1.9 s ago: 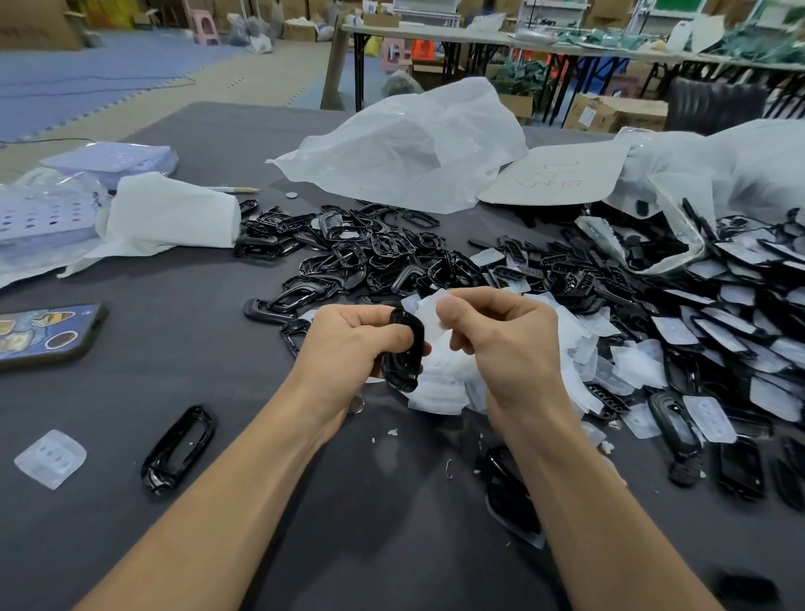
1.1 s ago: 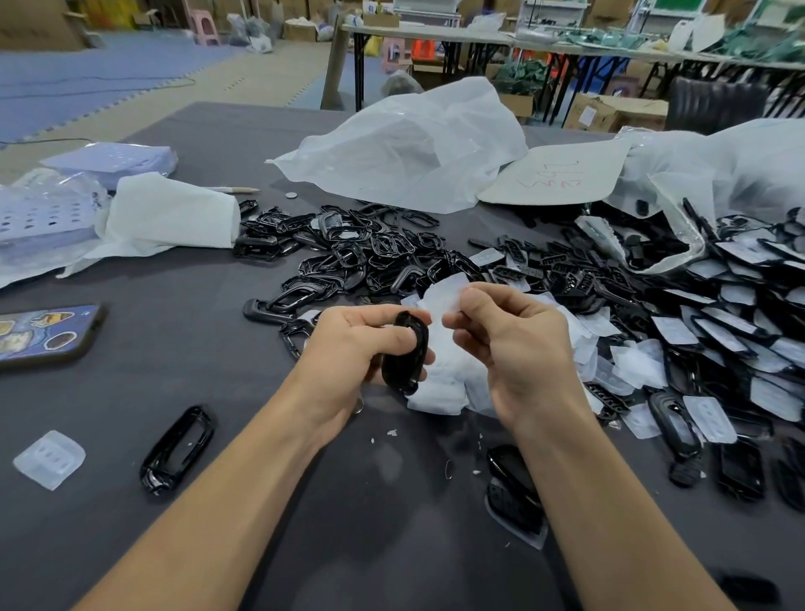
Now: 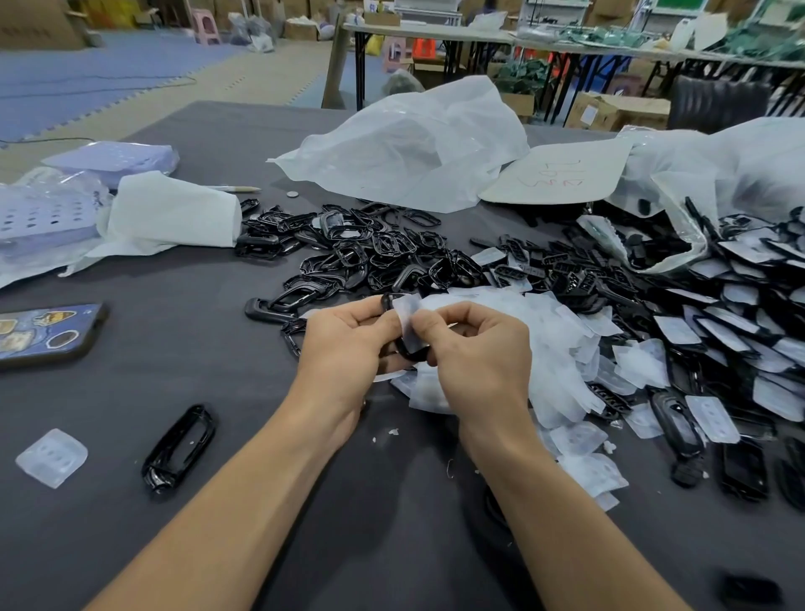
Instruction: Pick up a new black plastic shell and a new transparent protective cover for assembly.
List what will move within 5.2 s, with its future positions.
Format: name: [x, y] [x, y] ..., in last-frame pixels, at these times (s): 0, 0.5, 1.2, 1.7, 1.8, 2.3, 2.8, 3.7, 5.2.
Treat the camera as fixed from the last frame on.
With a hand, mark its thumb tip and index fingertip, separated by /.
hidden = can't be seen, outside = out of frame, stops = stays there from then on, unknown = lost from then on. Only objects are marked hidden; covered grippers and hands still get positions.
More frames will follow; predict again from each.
black plastic key fob shell: [405, 328] [416, 323] [414, 321] [417, 320] [417, 319] [420, 317] [427, 321] [435, 322] [435, 324]
translucent protective cover: [407, 319] [415, 317] [409, 311] [414, 315] [413, 314] [415, 315] [424, 320] [431, 321] [431, 322]
left hand: [412, 308]/[422, 313] [410, 335]/[426, 329] [410, 323]/[430, 305] [403, 325]/[417, 307] [407, 329]/[424, 307] [399, 312]/[418, 310] [404, 326]/[419, 322] [407, 332]/[428, 341] [406, 326]/[426, 336]
right hand: [413, 312]/[421, 328] [423, 306]/[435, 332] [421, 312]/[427, 324] [415, 315]/[422, 309] [417, 312]/[422, 304] [424, 312]/[423, 305] [430, 316]/[426, 302] [432, 320]/[428, 303] [430, 334]/[426, 309]

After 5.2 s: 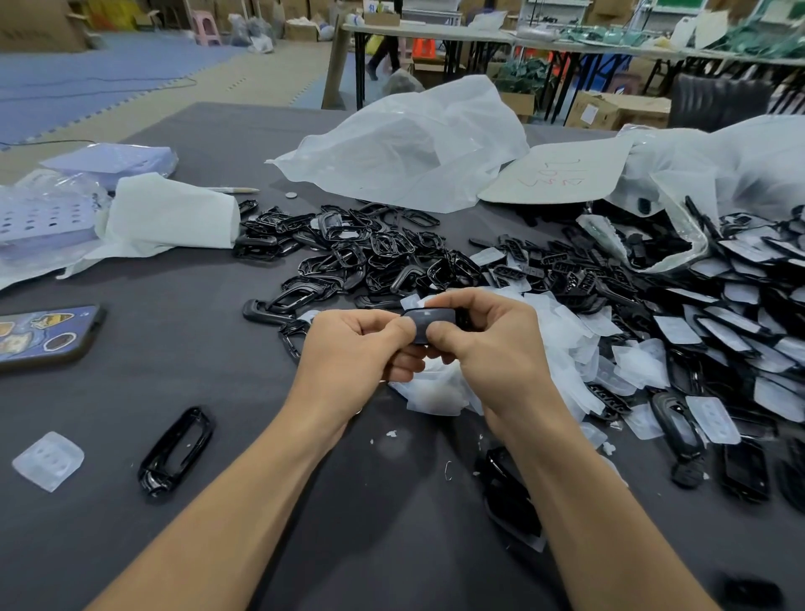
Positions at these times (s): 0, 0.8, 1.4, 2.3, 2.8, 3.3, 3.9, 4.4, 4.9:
left hand: [403, 328]/[424, 338] [404, 316]/[422, 314] [409, 334]/[422, 326] [409, 332]/[415, 332] [402, 339]/[425, 331] [400, 342]/[414, 350] [409, 345]/[412, 354] [402, 328]/[411, 323] [398, 329]/[405, 319]
right hand: [428, 335]/[423, 310] [433, 327]/[407, 318] [437, 340]/[424, 311] [440, 336]/[425, 300] [438, 329]/[424, 308] [432, 329]/[418, 305] [437, 333]/[421, 310] [441, 330]/[424, 310] [435, 330]/[418, 311]

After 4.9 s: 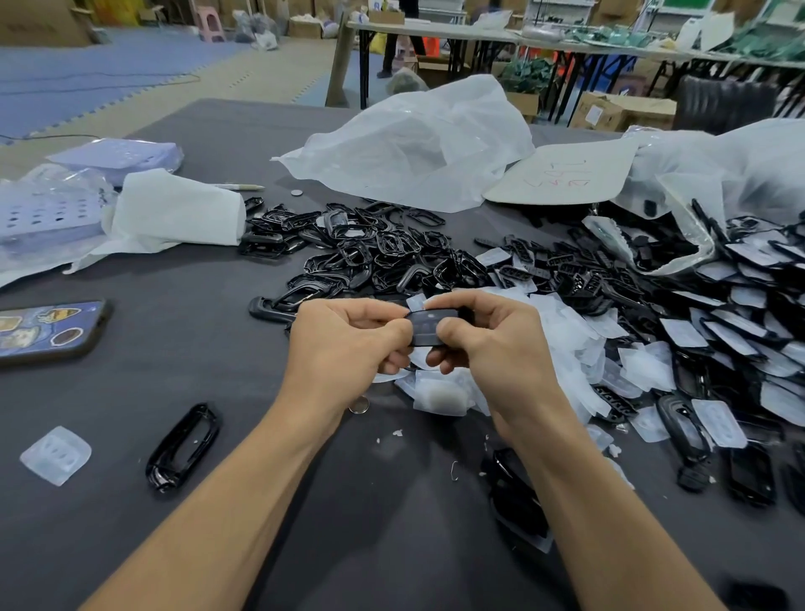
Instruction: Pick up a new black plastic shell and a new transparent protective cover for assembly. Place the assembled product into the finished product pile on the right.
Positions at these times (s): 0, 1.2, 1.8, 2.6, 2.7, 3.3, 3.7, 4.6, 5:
small black button insert: hidden hidden hidden hidden [578, 293] [491, 281] [459, 314] [446, 318] [440, 320]
black plastic key fob shell: hidden hidden hidden hidden hidden [387, 316] [371, 316] [370, 306] [394, 288]
translucent protective cover: hidden hidden hidden hidden hidden [409, 332] [388, 347] [406, 425] [406, 425]
left hand: [405, 329]/[413, 318] [419, 312]/[424, 308] [416, 330]/[426, 320] [391, 324]/[401, 312] [389, 325]/[399, 314] [386, 338]/[396, 283] [362, 331]/[383, 283] [344, 316]/[356, 258] [396, 316]/[366, 266]
right hand: [441, 330]/[425, 311] [450, 307]/[447, 311] [444, 316]/[441, 319] [635, 296]/[613, 282] [600, 300]/[573, 282] [506, 287]/[495, 280] [474, 308]/[461, 315] [436, 306]/[437, 313] [448, 310]/[445, 303]

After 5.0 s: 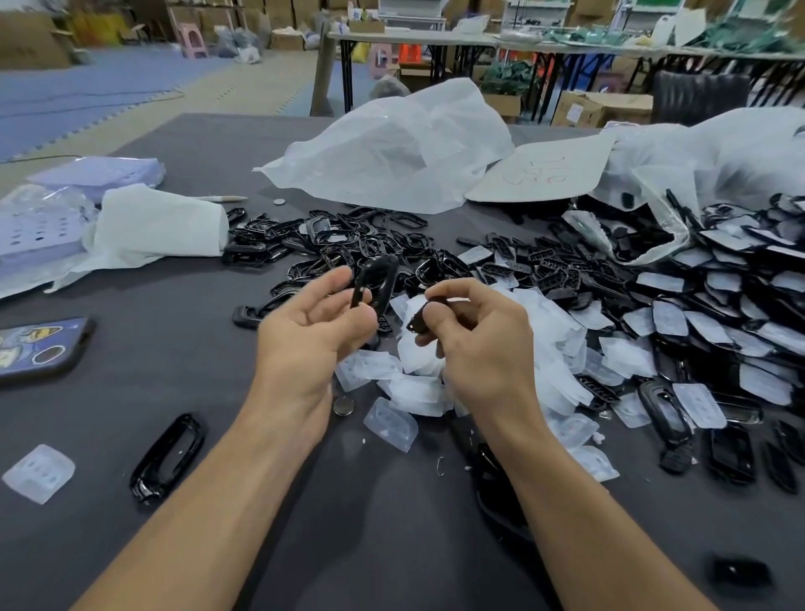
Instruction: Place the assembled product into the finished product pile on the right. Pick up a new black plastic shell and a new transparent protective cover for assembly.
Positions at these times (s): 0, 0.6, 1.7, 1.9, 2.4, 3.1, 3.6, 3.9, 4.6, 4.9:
small black button insert: [421, 319] [422, 314] [402, 329] [407, 331] [405, 331] [395, 307] hidden hidden hidden hidden
black plastic key fob shell: [375, 290] [399, 313] [400, 330] [405, 332] [403, 332] [395, 311] [361, 318] [364, 324] [392, 334] [391, 332]
translucent protective cover: [391, 425] [391, 425] [391, 425] [391, 425] [391, 425] [391, 425] [389, 420] [391, 354] [424, 300] [421, 302]
left hand: [377, 317]/[346, 269] [410, 326]/[405, 302] [390, 340]/[404, 309] [397, 335]/[411, 310] [398, 339]/[407, 307] [397, 314]/[408, 330] [360, 314]/[368, 308] [370, 324]/[381, 317] [391, 333]/[406, 321] [391, 330]/[406, 323]
right hand: [429, 308]/[425, 301] [424, 312]/[424, 303] [419, 323]/[416, 317] [419, 319]/[417, 325] [420, 324]/[412, 319] [408, 327]/[405, 322] [386, 424]/[373, 392] [390, 359]/[398, 358] [419, 327]/[423, 289] [420, 321]/[413, 313]

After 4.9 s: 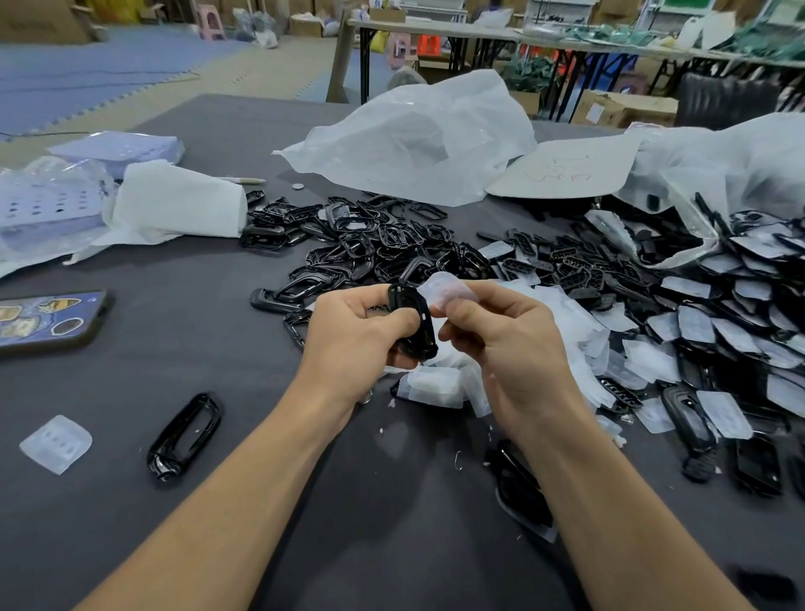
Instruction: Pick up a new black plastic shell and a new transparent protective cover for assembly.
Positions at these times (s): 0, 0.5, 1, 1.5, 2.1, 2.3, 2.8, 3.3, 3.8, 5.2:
black plastic key fob shell: [413, 321] [417, 325] [414, 326] [412, 322] [430, 327] [434, 328] [434, 327] [430, 319] [431, 326] [432, 317]
translucent protective cover: [447, 292] [455, 302] [446, 306] [431, 334] [433, 332] [436, 330] [434, 326] [428, 310] [427, 319] [432, 317]
left hand: [412, 320]/[428, 313] [414, 323]/[432, 318] [414, 323]/[430, 315] [429, 312]/[435, 315] [440, 324]/[459, 312] [431, 343]/[459, 323] [436, 334]/[458, 320] [423, 332]/[450, 307] [414, 314]/[431, 304] [414, 295]/[424, 284]
right hand: [443, 311]/[437, 303] [445, 312]/[440, 292] [438, 303]/[430, 294] [417, 318]/[427, 312] [417, 309]/[428, 311] [426, 304]/[435, 311] [431, 297]/[450, 316] [438, 306]/[437, 309] [432, 315]/[429, 308] [448, 307]/[438, 299]

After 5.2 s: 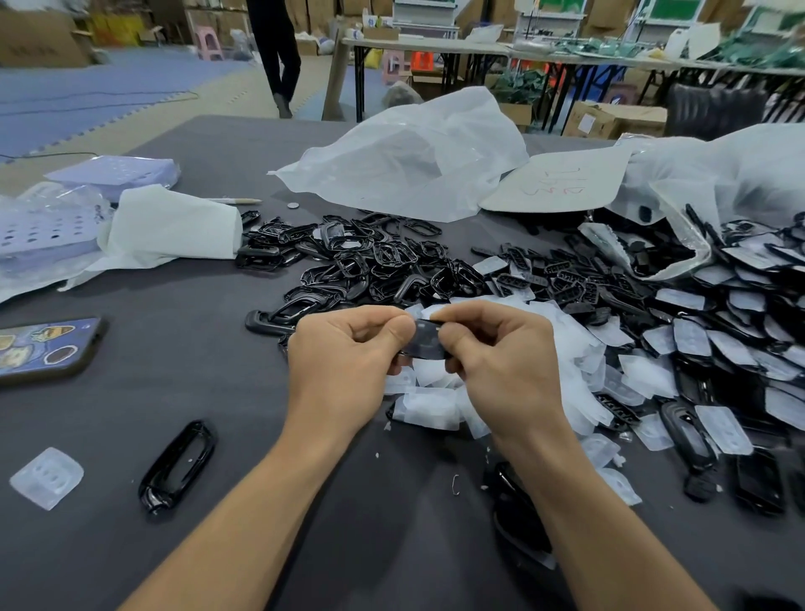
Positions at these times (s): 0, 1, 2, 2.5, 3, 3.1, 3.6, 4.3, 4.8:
left hand: [407, 317]/[416, 307] [394, 331]/[418, 329] [409, 346]/[432, 330] [406, 346]/[430, 346] [413, 335]/[434, 341] [413, 331]/[433, 338] [407, 325]/[431, 329] [408, 350]/[423, 348] [406, 350]/[422, 344]
right hand: [441, 328]/[431, 321] [443, 328]/[433, 316] [445, 313]/[440, 307] [441, 324]/[431, 315] [434, 328]/[423, 328] [431, 331]/[420, 331] [439, 340]/[426, 310] [450, 340]/[434, 318] [447, 334]/[431, 312]

